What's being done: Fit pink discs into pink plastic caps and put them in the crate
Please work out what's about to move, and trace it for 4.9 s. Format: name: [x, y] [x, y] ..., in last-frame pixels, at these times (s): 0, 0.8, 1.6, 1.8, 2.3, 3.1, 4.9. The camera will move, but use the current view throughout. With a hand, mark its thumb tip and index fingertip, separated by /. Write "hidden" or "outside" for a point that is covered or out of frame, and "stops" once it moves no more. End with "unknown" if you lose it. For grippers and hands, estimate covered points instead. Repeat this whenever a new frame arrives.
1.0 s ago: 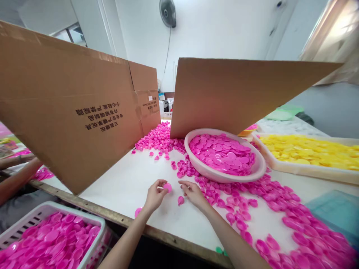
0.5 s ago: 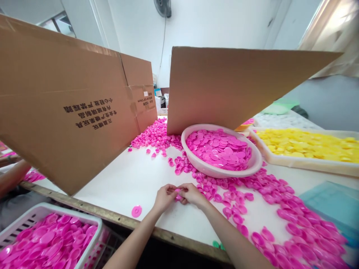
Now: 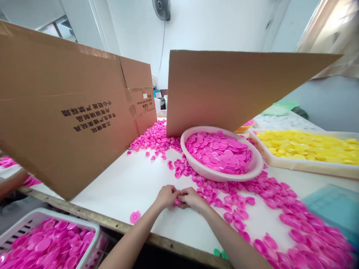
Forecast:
pink plastic disc: [135, 217] [135, 217] [135, 217] [135, 217] [160, 201] [176, 198] hidden
left hand: [179, 191]/[177, 196] [178, 184]/[177, 184] [70, 214]/[72, 215] [120, 215]/[119, 212] [157, 196]/[160, 199] [173, 184]/[173, 188] unknown
right hand: [177, 197]/[177, 198] [176, 198]/[178, 197] [177, 176]/[176, 170] [176, 179]/[174, 174] [174, 197]/[170, 189] [177, 196]/[177, 197] [161, 145]/[167, 138]

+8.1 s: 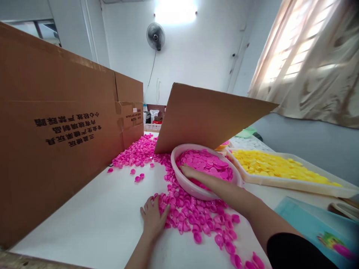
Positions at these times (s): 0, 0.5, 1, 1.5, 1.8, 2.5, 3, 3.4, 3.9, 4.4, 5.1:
handful of pink plastic discs: hidden [186, 173] [172, 162] [121, 236] stops
pink plastic disc: hidden hidden hidden hidden hidden [138, 234] [155, 231] [157, 239] hidden hidden hidden
pink plastic cap: hidden hidden hidden hidden hidden [162, 230] [157, 240] [157, 245] [160, 247] hidden hidden
left hand: [167, 205]/[159, 196] [166, 204]/[159, 195] [142, 196]/[142, 190] [111, 211]/[110, 207] [124, 215]/[118, 206] [140, 233]/[140, 232] [153, 226]/[151, 228] [157, 233]/[154, 234] [157, 218]/[154, 219] [68, 258]/[57, 266] [142, 240]/[141, 239]

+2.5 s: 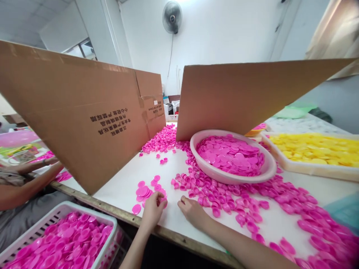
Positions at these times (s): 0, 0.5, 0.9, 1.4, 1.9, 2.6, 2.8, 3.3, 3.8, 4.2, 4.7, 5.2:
pink plastic disc: [163, 200] [176, 199] [178, 207] hidden hidden hidden hidden hidden hidden hidden hidden hidden
pink plastic cap: [183, 202] [178, 206] [179, 211] [182, 213] hidden hidden hidden hidden hidden hidden hidden hidden
pink plastic disc: hidden hidden hidden hidden [161, 204] [166, 205] [166, 204] [176, 210] [178, 213] [181, 217] hidden hidden
pink plastic cap: hidden hidden hidden hidden hidden [188, 190] [182, 200] [177, 215] [178, 215] [181, 219] hidden hidden
left hand: [165, 199]/[164, 199] [174, 195]/[173, 197] [178, 202]/[176, 203] [178, 192]/[176, 193] [119, 202]/[115, 206] [167, 205]/[166, 205] [166, 200]/[166, 202] [174, 206]/[173, 210] [176, 206]/[175, 211] [177, 197]/[176, 203] [178, 194]/[176, 199] [140, 203]/[138, 199]
right hand: [184, 206]/[180, 209] [180, 196]/[179, 194] [179, 207]/[179, 206] [180, 208]/[181, 206] [184, 193]/[182, 185] [187, 192]/[187, 185] [183, 201]/[179, 199] [177, 209]/[177, 205] [177, 207]/[178, 210] [178, 209]/[179, 211] [177, 205]/[177, 208] [189, 197]/[185, 196]

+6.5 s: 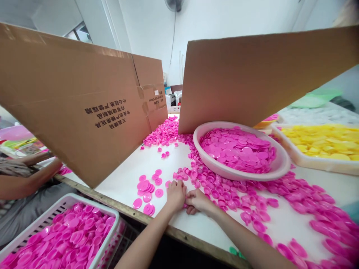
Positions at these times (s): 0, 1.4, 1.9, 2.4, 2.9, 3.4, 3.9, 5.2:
pink plastic disc: hidden hidden [183, 191] [186, 198] [189, 201] [188, 203] hidden hidden
pink plastic disc: hidden hidden [169, 183] [169, 183] [169, 183] [169, 183] [169, 183] [188, 199]
left hand: [183, 185]/[182, 184] [163, 195]/[166, 194] [179, 188]/[180, 189] [183, 194]/[183, 196] [186, 184]/[183, 184] [187, 187]/[185, 188] [125, 198]/[123, 197] [187, 195]/[186, 197]

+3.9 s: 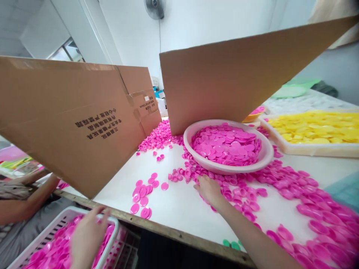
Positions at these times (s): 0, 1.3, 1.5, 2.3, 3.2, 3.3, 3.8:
pink plastic disc: [164, 186] [183, 200] [185, 201] hidden hidden hidden hidden
left hand: [120, 206]/[119, 205] [181, 196]/[180, 198] [181, 196]/[180, 197] [180, 188]/[179, 188] [159, 189]/[161, 184] [162, 191]/[166, 187] [162, 188]/[166, 184]
right hand: [198, 185]/[199, 183] [181, 196]/[182, 197] [182, 195]/[184, 198] [180, 197]/[181, 200] [195, 184]/[194, 186] [192, 186]/[190, 188] [184, 198]/[181, 193]

